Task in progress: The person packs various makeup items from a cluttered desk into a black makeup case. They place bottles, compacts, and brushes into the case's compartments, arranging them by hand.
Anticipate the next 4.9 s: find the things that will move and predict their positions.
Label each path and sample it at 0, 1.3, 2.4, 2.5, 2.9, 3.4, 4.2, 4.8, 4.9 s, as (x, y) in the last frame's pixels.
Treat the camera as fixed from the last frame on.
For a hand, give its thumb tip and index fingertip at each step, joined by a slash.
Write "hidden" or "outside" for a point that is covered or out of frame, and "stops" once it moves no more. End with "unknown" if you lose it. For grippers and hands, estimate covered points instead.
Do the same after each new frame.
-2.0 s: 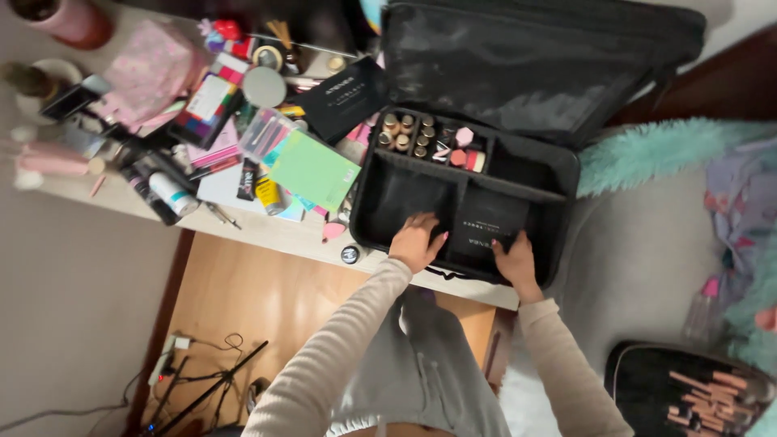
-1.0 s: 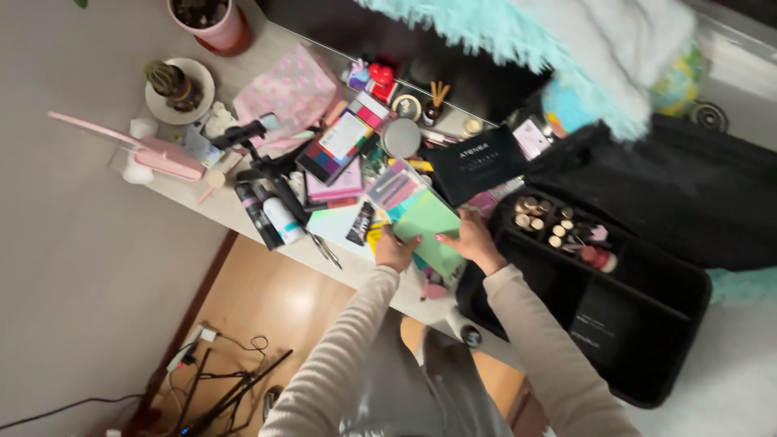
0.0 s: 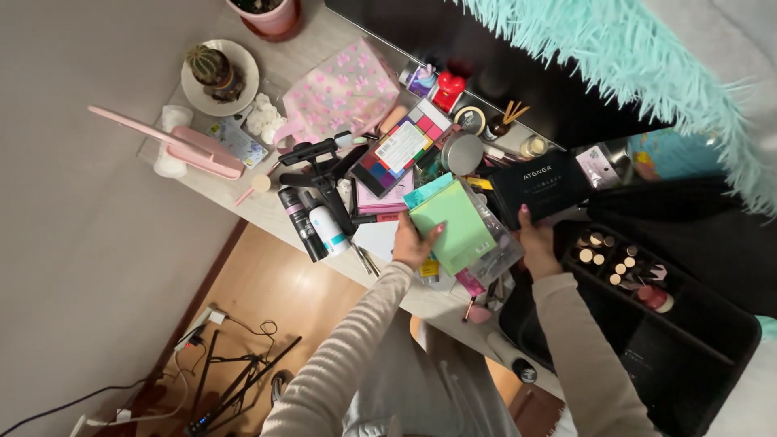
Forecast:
black Atenea Glamblack palette: (540, 185) (574, 246) (596, 330) (588, 324) (588, 321) (583, 320) (589, 320) (603, 320) (601, 319)
left hand: (440, 227)/(413, 212) (557, 261)/(551, 226) (565, 308)/(572, 281) (558, 324)/(571, 289) (529, 337)/(567, 302) (527, 326)/(571, 302) (544, 313)/(576, 301) (548, 317)/(594, 314) (545, 319)/(592, 312)
right hand: (524, 200)/(526, 212) (600, 294)/(598, 289) (625, 353)/(621, 345) (619, 347)/(613, 338) (616, 346)/(625, 337) (579, 358)/(613, 330) (604, 333)/(614, 309) (621, 338)/(623, 318) (621, 342)/(623, 319)

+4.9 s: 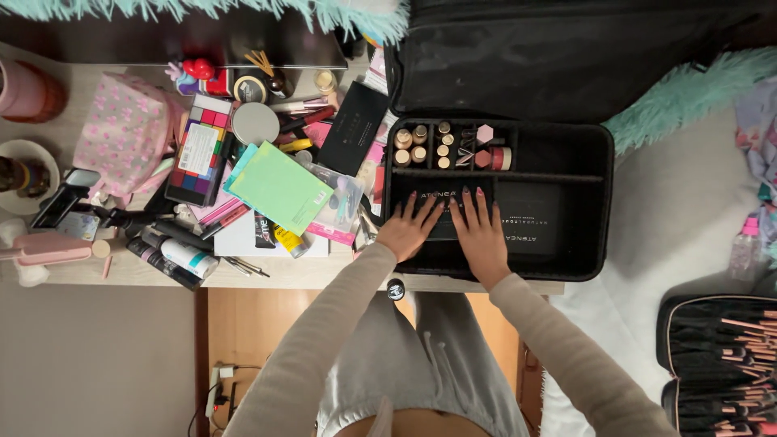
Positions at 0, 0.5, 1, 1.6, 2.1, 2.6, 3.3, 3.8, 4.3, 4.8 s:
black Atenea Glamblack palette: (441, 209) (443, 206) (440, 215) (409, 213) (418, 207) (405, 200) stops
black Atenea Natural palette: (526, 222) (526, 222) (526, 222) (532, 224) (530, 220) (548, 217) (562, 213) stops
left hand: (417, 234)/(442, 205) (416, 231)/(438, 201) (434, 251)/(439, 195) (425, 230)/(421, 200) (478, 240)/(458, 222) (461, 224)/(449, 210) (489, 189)/(492, 174) (466, 195)/(481, 171) (458, 210)/(479, 175) (508, 128)/(516, 108)
right hand: (465, 220)/(448, 199) (468, 239)/(489, 202) (456, 238)/(474, 219) (527, 214)/(555, 202) (524, 210)/(577, 212) (544, 219)/(581, 194) (475, 213)/(495, 215) (486, 209)/(495, 217) (483, 212)/(497, 225) (483, 229)/(494, 240)

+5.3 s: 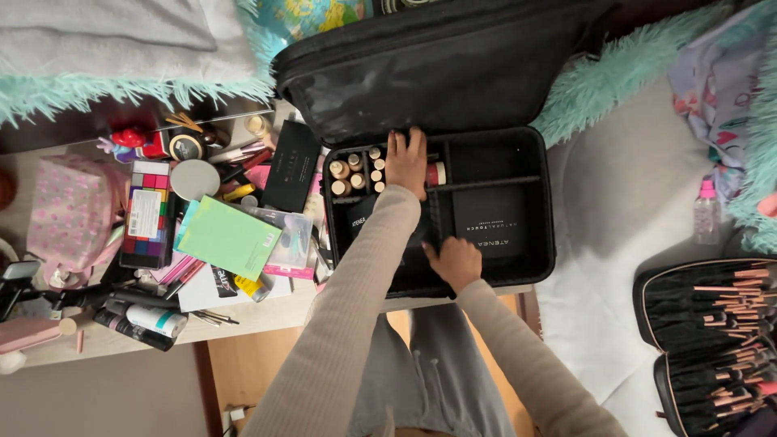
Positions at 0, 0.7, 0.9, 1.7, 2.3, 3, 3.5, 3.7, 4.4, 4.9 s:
black padded case divider: (438, 228) (445, 225) (455, 218) (461, 217) (470, 218) (461, 218) stops
left hand: (418, 200)/(419, 135) (415, 152)/(418, 135) (410, 172)/(418, 136) (432, 199)/(415, 142) (433, 194)/(417, 144) stops
right hand: (426, 247)/(449, 257) (435, 243)/(452, 251) (453, 231)/(473, 248) (449, 227)/(474, 203) (469, 224)/(487, 207) (461, 229)/(476, 210) (456, 227)/(472, 208) (448, 235)/(468, 215) (459, 243)/(458, 242) (456, 239)/(451, 239)

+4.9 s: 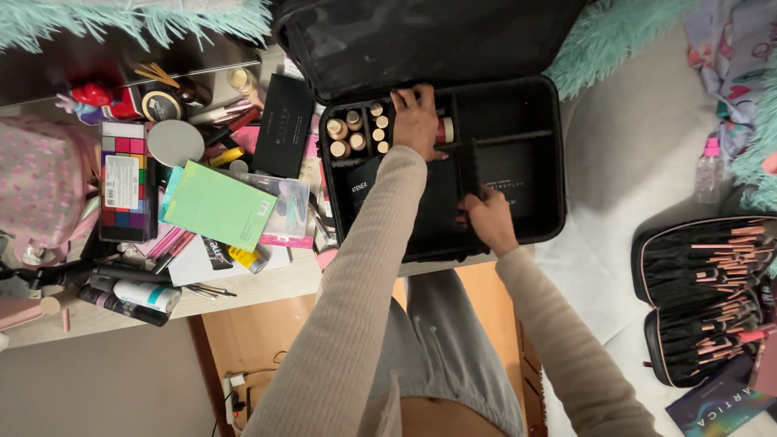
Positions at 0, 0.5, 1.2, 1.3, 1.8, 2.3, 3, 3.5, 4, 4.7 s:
black Atenea Glamblack palette: (358, 189) (358, 189) (358, 189) (358, 189) (358, 189) (358, 189) (393, 202) (387, 194) (386, 196) (388, 205)
black padded case divider: (469, 182) (466, 182) (462, 179) (463, 181) (454, 186) stops
left hand: (439, 155)/(418, 99) (436, 155)/(417, 94) (435, 157)/(417, 98) (434, 156)/(418, 95) (428, 150)/(418, 93) (428, 156)/(418, 93) (378, 206)/(369, 188) (366, 222)/(371, 216) (362, 225)/(370, 218) (403, 221)/(394, 214)
right hand: (464, 202)/(458, 202) (461, 201)/(463, 196) (456, 162)/(468, 176) (456, 161)/(468, 174) (448, 161)/(462, 162) (448, 173)/(463, 170) (411, 224)/(419, 189) (423, 221)/(419, 175) (416, 223)/(410, 185) (500, 224)/(487, 172)

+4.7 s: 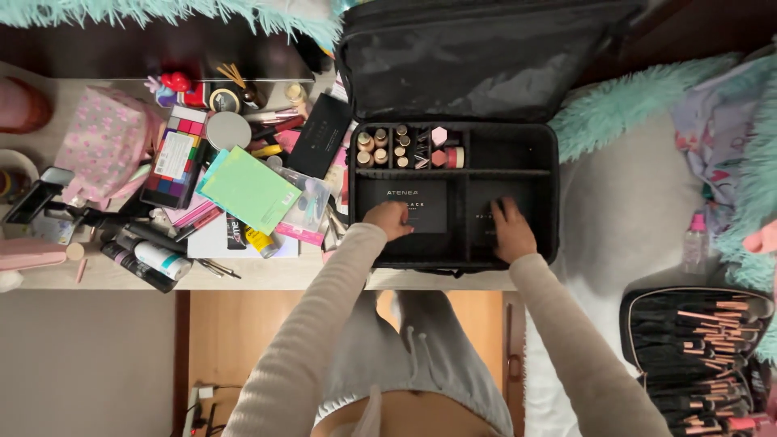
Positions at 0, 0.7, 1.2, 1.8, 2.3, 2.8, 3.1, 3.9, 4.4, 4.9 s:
slim black makeup palette: (319, 136) (319, 136) (319, 136) (318, 134) (323, 132) (327, 128) (318, 129) (371, 176) (404, 204) (402, 198)
left hand: (411, 230)/(405, 223) (392, 217)/(387, 211) (346, 188)/(342, 184) (307, 174)/(303, 174) (292, 182)/(290, 178) (292, 201)/(289, 195) (293, 198)/(292, 196) (332, 191)/(327, 182) (358, 195)/(352, 187) (346, 207)/(341, 197)
right hand: (498, 251)/(492, 201) (503, 240)/(482, 196) (430, 179)/(420, 179) (319, 176)/(329, 150) (308, 159)/(330, 144) (319, 151)/(330, 153) (313, 143)/(323, 143) (392, 187)/(405, 188) (417, 222)/(429, 222) (412, 206)/(419, 207)

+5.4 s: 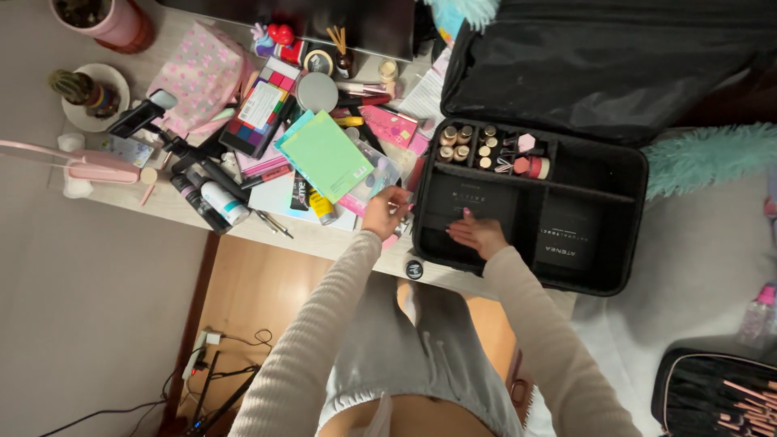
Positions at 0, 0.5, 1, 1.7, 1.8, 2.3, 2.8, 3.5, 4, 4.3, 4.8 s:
light green palette: (328, 157) (328, 157) (327, 156) (355, 166) (366, 167) (502, 179) (613, 225) (593, 236) (587, 229) (580, 233) (581, 233)
teal patterned palette: (295, 131) (295, 131) (295, 132) (331, 151) (340, 152) (349, 146) (401, 125) stops
left hand: (410, 207)/(407, 196) (339, 201)/(325, 200) (334, 175)/(313, 179) (338, 171)/(332, 179) (346, 170)/(343, 182) (360, 172)/(330, 168) (500, 185)/(493, 188) (557, 221)/(536, 225) (560, 244)/(537, 229) (566, 257)/(544, 248) (534, 242)/(523, 234)
right hand: (464, 206)/(457, 222) (423, 187)/(426, 184) (376, 192)/(385, 176) (358, 174)/(372, 170) (365, 174)/(379, 171) (518, 182)/(518, 181) (624, 239)/(634, 237) (609, 246)/(613, 233) (592, 251)/(619, 210) (599, 238)/(605, 233) (587, 235)/(600, 223)

